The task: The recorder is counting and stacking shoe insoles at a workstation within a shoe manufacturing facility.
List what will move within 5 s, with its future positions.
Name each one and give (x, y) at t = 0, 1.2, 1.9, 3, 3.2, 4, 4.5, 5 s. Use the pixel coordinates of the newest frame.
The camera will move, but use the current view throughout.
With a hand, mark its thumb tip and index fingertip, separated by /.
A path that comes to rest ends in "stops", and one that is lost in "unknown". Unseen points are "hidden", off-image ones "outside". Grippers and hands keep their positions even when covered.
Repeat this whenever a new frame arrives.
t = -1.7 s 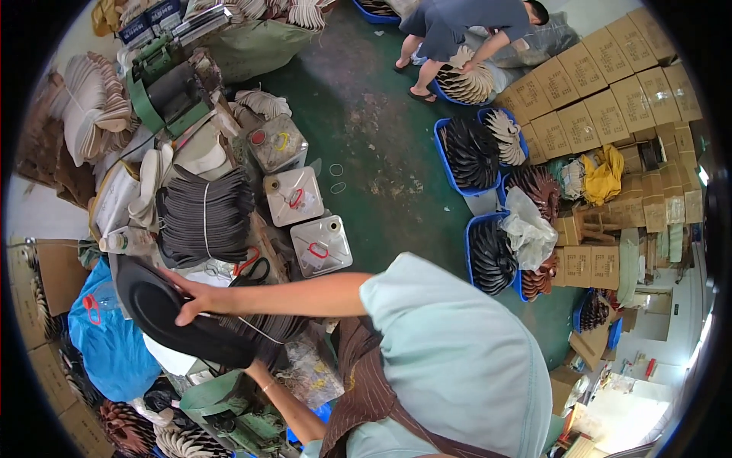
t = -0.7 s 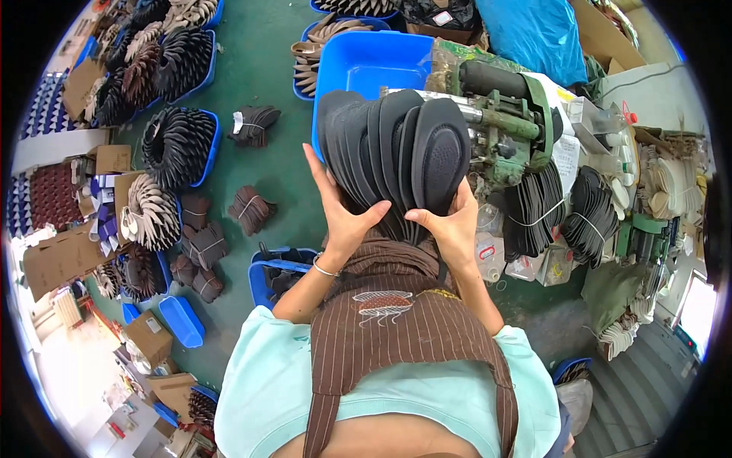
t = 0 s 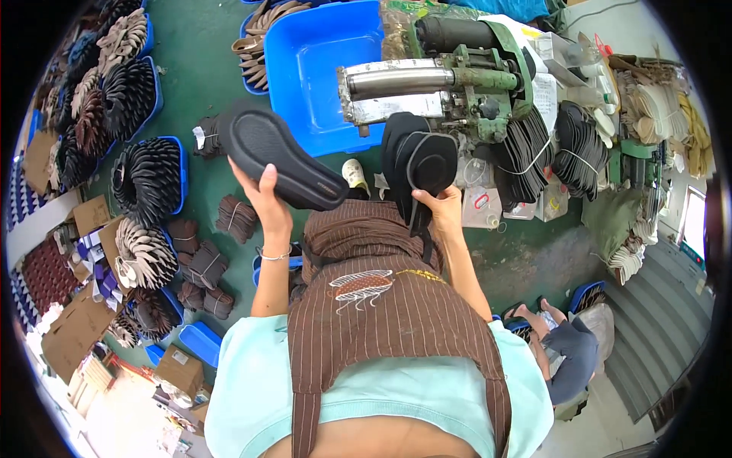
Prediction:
stack of black insoles: (280, 158) (281, 174) (321, 149) (283, 144) (279, 146) (300, 156) (283, 160) (246, 192)
small bunch of black insoles: (419, 163) (408, 141) hidden hidden hidden hidden hidden hidden
small bunch of black insoles: hidden hidden hidden (416, 154) (437, 107) (429, 115) (401, 41) (387, 6)
left hand: (271, 167)/(241, 149) (251, 185)/(274, 162) (323, 174)/(271, 140) (282, 155)/(256, 143) (266, 161)/(253, 146) (277, 166)/(282, 152) (264, 171)/(268, 156) (231, 205)/(238, 192)
right hand: (412, 194)/(420, 176) (412, 149)/(423, 132) (328, 193)/(351, 147) (407, 172)/(421, 161) (416, 139)/(427, 128) (412, 139)/(416, 135) (398, 62)/(441, 34) (372, 7)/outside

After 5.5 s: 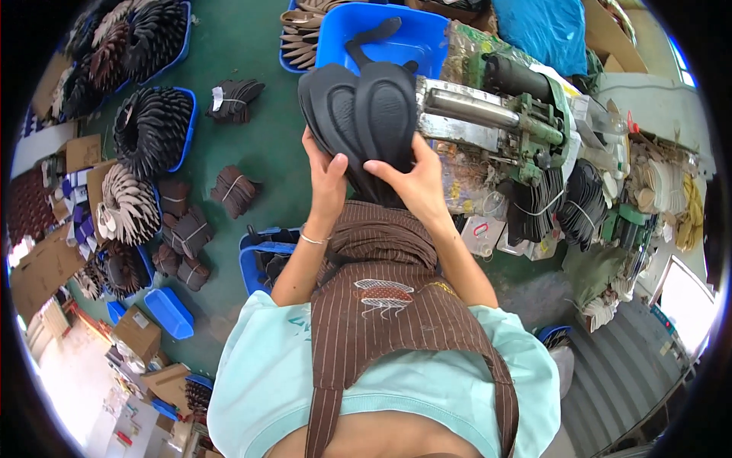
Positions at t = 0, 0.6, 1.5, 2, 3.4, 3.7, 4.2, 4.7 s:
stack of black insoles: (360, 124) (418, 145) (354, 150) (391, 150) (397, 158) (388, 163) (369, 151) (343, 154)
left hand: (345, 151)/(321, 121) (409, 175)/(397, 139) (338, 165)/(365, 138) (396, 178)/(390, 147) (410, 176)/(408, 156) (413, 180)/(409, 161) (383, 174)/(375, 146) (344, 168)/(339, 147)
right hand: (368, 165)/(384, 133) (431, 189)/(457, 168) (455, 178)/(467, 166) (441, 154)/(429, 151) (449, 157)/(444, 159) (445, 188)/(448, 181) (467, 127)/(480, 89) (464, 21)/outside

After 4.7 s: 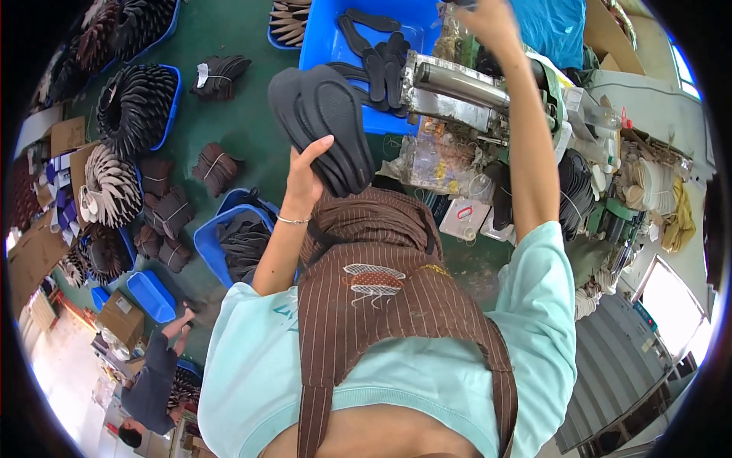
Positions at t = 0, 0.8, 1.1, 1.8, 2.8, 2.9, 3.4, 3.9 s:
stack of black insoles: (324, 126) (359, 122) (376, 135) (353, 132) (369, 130) (372, 129) (376, 124) hidden
left hand: (324, 140)/(320, 120) (391, 145)/(380, 125) (398, 147)/(384, 133) (374, 135)/(366, 133) (378, 135)/(375, 125) (389, 142)/(374, 119) (371, 126)/(387, 128) (403, 161)/(388, 138)
right hand: outside (414, 160)/(415, 160) (422, 134)/(417, 133) (440, 140)/(439, 142) (439, 126)/(448, 117) (404, 148)/(410, 136) (407, 132)/(403, 136) (477, 180)/(504, 172)

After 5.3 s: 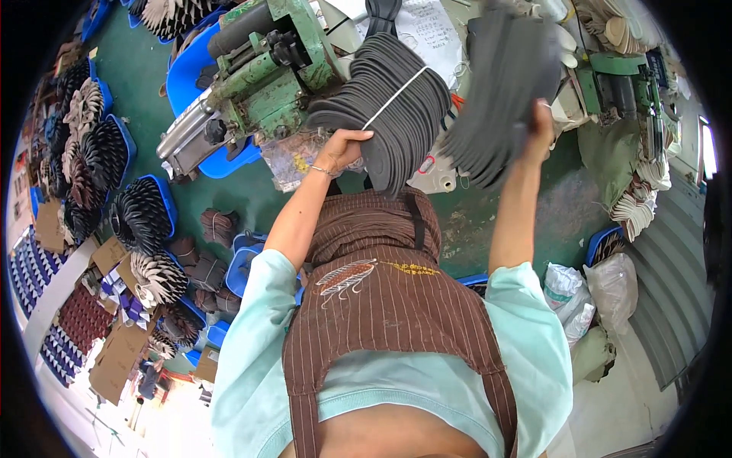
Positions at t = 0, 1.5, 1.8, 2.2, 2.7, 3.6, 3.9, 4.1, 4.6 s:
tied bundle of black insoles: (387, 109) (364, 119) stops
stack of black insoles: (503, 97) (174, 198) (158, 212) (178, 202) (175, 199) (173, 205) (184, 200) stops
small bunch of black insoles: hidden (234, 174) (216, 133) (216, 148) hidden hidden hidden hidden hidden
left hand: (367, 130)/(374, 125) (173, 212)/(178, 190) (147, 226)/(165, 188) (176, 219)/(181, 197) (186, 210)/(175, 194) (171, 216)/(181, 191) (182, 211)/(186, 191) (182, 214)/(186, 191) (191, 210)/(190, 193)
right hand: (544, 96)/(527, 78) (228, 200)/(236, 185) (211, 169)/(224, 149) (214, 180)/(220, 170) (190, 210)/(193, 189) (231, 177)/(236, 155) (220, 169)/(224, 156) (225, 159)/(229, 159) (210, 172)/(216, 173)

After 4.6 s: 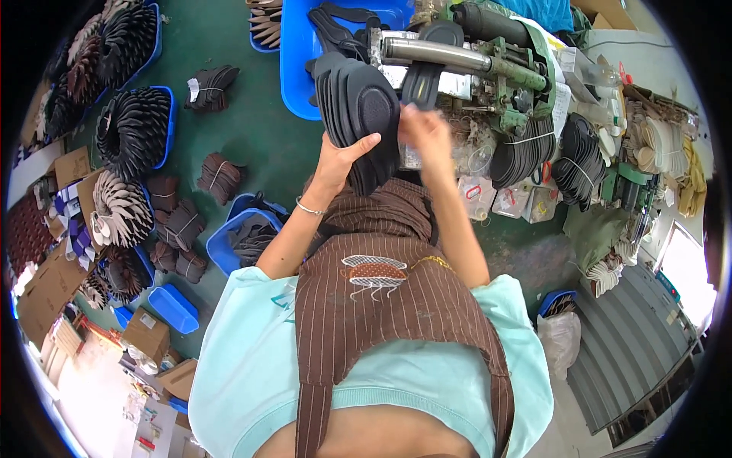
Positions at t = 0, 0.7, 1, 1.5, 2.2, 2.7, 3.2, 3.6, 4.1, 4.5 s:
tied bundle of black insoles: (523, 150) (523, 150) (523, 150) (523, 150) (523, 150) (523, 150) (523, 137) (522, 157) (562, 208) (561, 188)
stack of black insoles: (359, 118) (362, 117) (356, 115) (356, 110) (346, 107) (369, 97) hidden hidden hidden hidden
left hand: (379, 135)/(369, 115) (359, 124)/(372, 116) (374, 124)/(373, 113) (376, 116)/(370, 107) (352, 108)/(366, 108) (354, 113)/(359, 102) (383, 138)/(375, 123) (494, 171)/(490, 143) (564, 207)/(546, 182) (557, 217)/(551, 164)
right hand: (415, 111)/(412, 116) (440, 96)/(437, 103) (441, 108)/(437, 108) (427, 101)/(425, 101) (420, 129)/(424, 131) (420, 108)/(416, 111) (512, 145)/(482, 140) (510, 180)/(489, 175) (536, 216)/(531, 214) (550, 191)/(544, 180)

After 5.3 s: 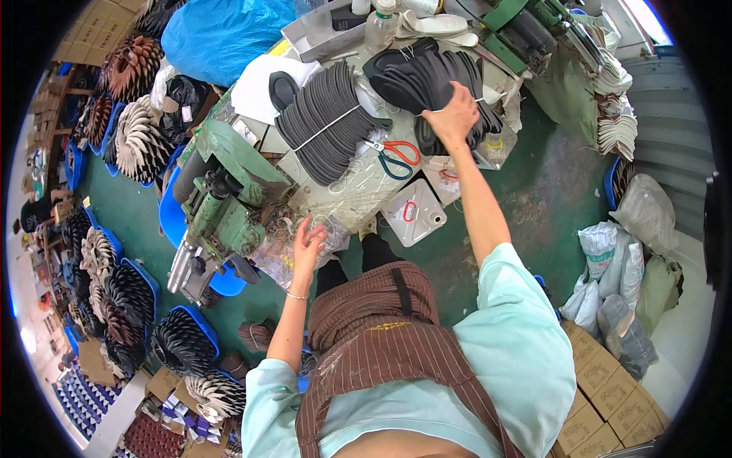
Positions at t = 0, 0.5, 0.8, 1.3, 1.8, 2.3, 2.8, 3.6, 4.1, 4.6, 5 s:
tied bundle of black insoles: (435, 89) (467, 154) (428, 178) (352, 207) (346, 208) (352, 206) (354, 217) (347, 240) (357, 208) (305, 250) (305, 250)
stack of black insoles: hidden hidden hidden hidden hidden hidden (346, 168) (341, 199) (359, 82) (284, 181) (170, 323)
left hand: (322, 233)/(309, 217) (401, 206)/(374, 164) (374, 214)/(335, 147) (341, 209)/(332, 180) (331, 212)/(310, 193) (334, 211)/(324, 199) (335, 203)/(326, 192) (317, 247)/(312, 220) (351, 182)/(351, 172) (308, 282)/(245, 243) (204, 366)/(162, 321)
right hand: (430, 111)/(455, 83) (514, 182)/(513, 148) (455, 242)/(450, 213) (363, 206)/(382, 163) (346, 211)/(361, 143) (346, 204)/(363, 146) (357, 192)/(380, 142) (356, 221)/(348, 167) (348, 115)/(418, 53) (277, 230)/(380, 152) (217, 348)/(189, 332)

